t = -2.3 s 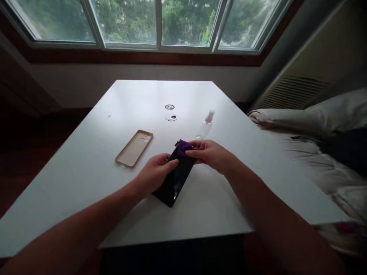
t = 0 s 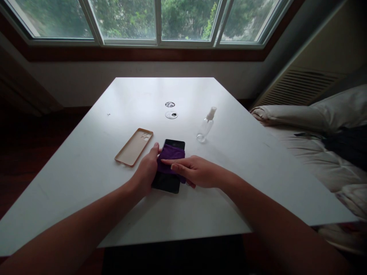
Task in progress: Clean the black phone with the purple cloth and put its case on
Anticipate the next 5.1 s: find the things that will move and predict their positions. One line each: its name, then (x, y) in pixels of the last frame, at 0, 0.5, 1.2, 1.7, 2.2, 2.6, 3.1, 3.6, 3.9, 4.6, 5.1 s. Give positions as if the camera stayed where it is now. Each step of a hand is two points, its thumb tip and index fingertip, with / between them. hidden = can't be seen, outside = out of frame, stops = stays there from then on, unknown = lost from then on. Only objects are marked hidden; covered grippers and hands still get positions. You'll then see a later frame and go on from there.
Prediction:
black phone: (170, 166) (172, 168) (172, 168) (170, 170) (169, 170) (170, 173) (169, 172) (169, 174) (170, 172) (172, 169) (172, 166)
purple cloth: (171, 159) (179, 150) (170, 174) (176, 153) (170, 167) (169, 176) (176, 154) (175, 153) (171, 161) (169, 175) (171, 159)
left hand: (161, 144)/(169, 152) (162, 142)/(173, 151) (156, 139)/(173, 153) (161, 142)/(174, 152) (156, 142)/(173, 155) (157, 141)/(177, 154) (158, 142)/(174, 153) (159, 143)/(175, 154) (158, 142)/(177, 154) (156, 140)/(177, 154) (155, 141)/(176, 148)
right hand: (171, 166)/(164, 161) (175, 153)/(173, 142) (171, 174)/(163, 177) (175, 156)/(172, 143) (173, 181)/(163, 170) (174, 167)/(164, 181) (174, 156)/(171, 145) (172, 163)/(170, 148) (171, 175)/(163, 164) (172, 175)/(163, 180) (172, 162)/(166, 153)

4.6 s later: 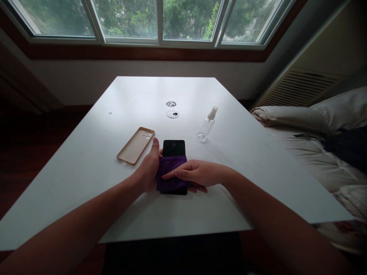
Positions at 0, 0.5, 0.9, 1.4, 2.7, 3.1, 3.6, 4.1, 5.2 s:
purple cloth: (171, 172) (173, 157) (178, 149) (180, 149) (167, 162) (166, 170) (166, 162) (170, 152) (170, 175)
right hand: (174, 172)/(165, 178) (174, 160)/(167, 151) (176, 152)/(174, 140) (179, 147)/(177, 137) (174, 175)/(161, 169) (178, 180)/(163, 178) (176, 169)/(165, 167) (179, 160)/(168, 155) (179, 190)/(169, 185)

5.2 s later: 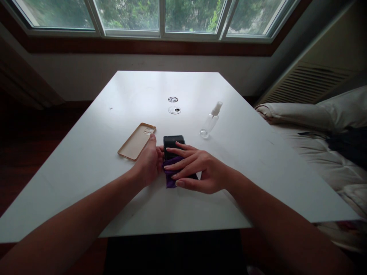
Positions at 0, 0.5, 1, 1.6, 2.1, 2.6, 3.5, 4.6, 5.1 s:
black phone: (178, 160) (178, 159) (178, 159) (177, 160) (176, 160) (179, 161) (190, 152) (195, 161) (196, 165)
purple cloth: (172, 172) (187, 162) (183, 148) (181, 142) (182, 141) (187, 142) (200, 133) (202, 140) (199, 141)
left hand: (156, 135)/(178, 148) (156, 135)/(180, 147) (158, 136)/(180, 147) (160, 135)/(182, 145) (161, 133)/(183, 144) (165, 137)/(181, 146) (180, 147)/(179, 156) (180, 164)/(187, 160) (182, 168)/(186, 165)
right hand: (181, 187)/(171, 182) (184, 152)/(179, 159) (184, 146)/(177, 142) (183, 147)/(183, 134) (185, 139)/(188, 144) (183, 145)/(179, 148) (197, 131)/(193, 138) (196, 136)/(191, 143) (194, 137)/(188, 144)

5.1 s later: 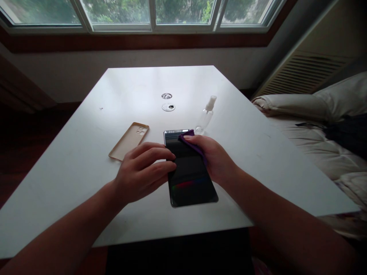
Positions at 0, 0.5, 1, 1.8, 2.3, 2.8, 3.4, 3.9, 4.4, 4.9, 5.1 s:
left hand: (172, 171)/(175, 169) (173, 171)/(175, 169) (173, 172)/(177, 169) (174, 171)/(179, 168) (174, 173)/(176, 171) (174, 172)/(179, 169) (173, 172)/(179, 169) (173, 170)/(178, 168) (174, 172)/(184, 171) (176, 172)/(187, 174) (177, 175)/(188, 176)

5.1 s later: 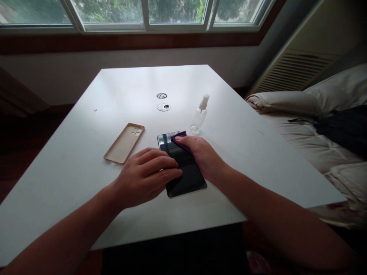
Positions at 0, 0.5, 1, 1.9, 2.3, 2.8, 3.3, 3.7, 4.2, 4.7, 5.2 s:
black phone: (180, 163) (180, 164) (181, 164) (182, 163) (181, 160) (182, 161) (182, 161) (182, 160) (181, 164) (175, 164) (172, 165)
left hand: (171, 174)/(182, 174) (169, 178)/(173, 179) (171, 178)/(171, 179) (169, 177)/(169, 177) (167, 174)/(169, 174) (169, 174)/(171, 175) (167, 173)/(164, 178) (168, 176)/(165, 177) (170, 176)/(188, 171) (176, 181)/(198, 171) (173, 181)/(192, 173)

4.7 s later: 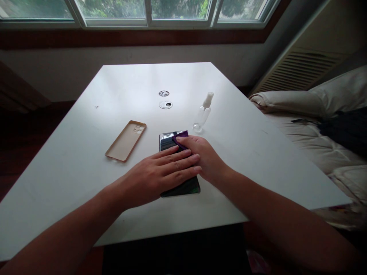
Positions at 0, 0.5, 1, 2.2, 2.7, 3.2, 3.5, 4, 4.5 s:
black phone: (178, 163) (175, 164) (175, 163) (176, 166) (182, 155) (177, 154) (172, 163) (178, 162) (179, 156)
left hand: (180, 180)/(202, 170) (176, 180)/(196, 172) (180, 181)/(184, 180) (159, 154)/(172, 144) (161, 150)/(159, 132) (166, 143)/(179, 148) (165, 143)/(156, 125) (193, 205)/(180, 142) (165, 171)/(183, 147)
right hand: (177, 138)/(179, 147) (176, 138)/(181, 150) (177, 136)/(180, 148) (174, 140)/(176, 150) (183, 131)/(182, 140) (183, 131)/(182, 143) (173, 139)/(175, 150) (176, 138)/(176, 146) (180, 135)/(182, 147)

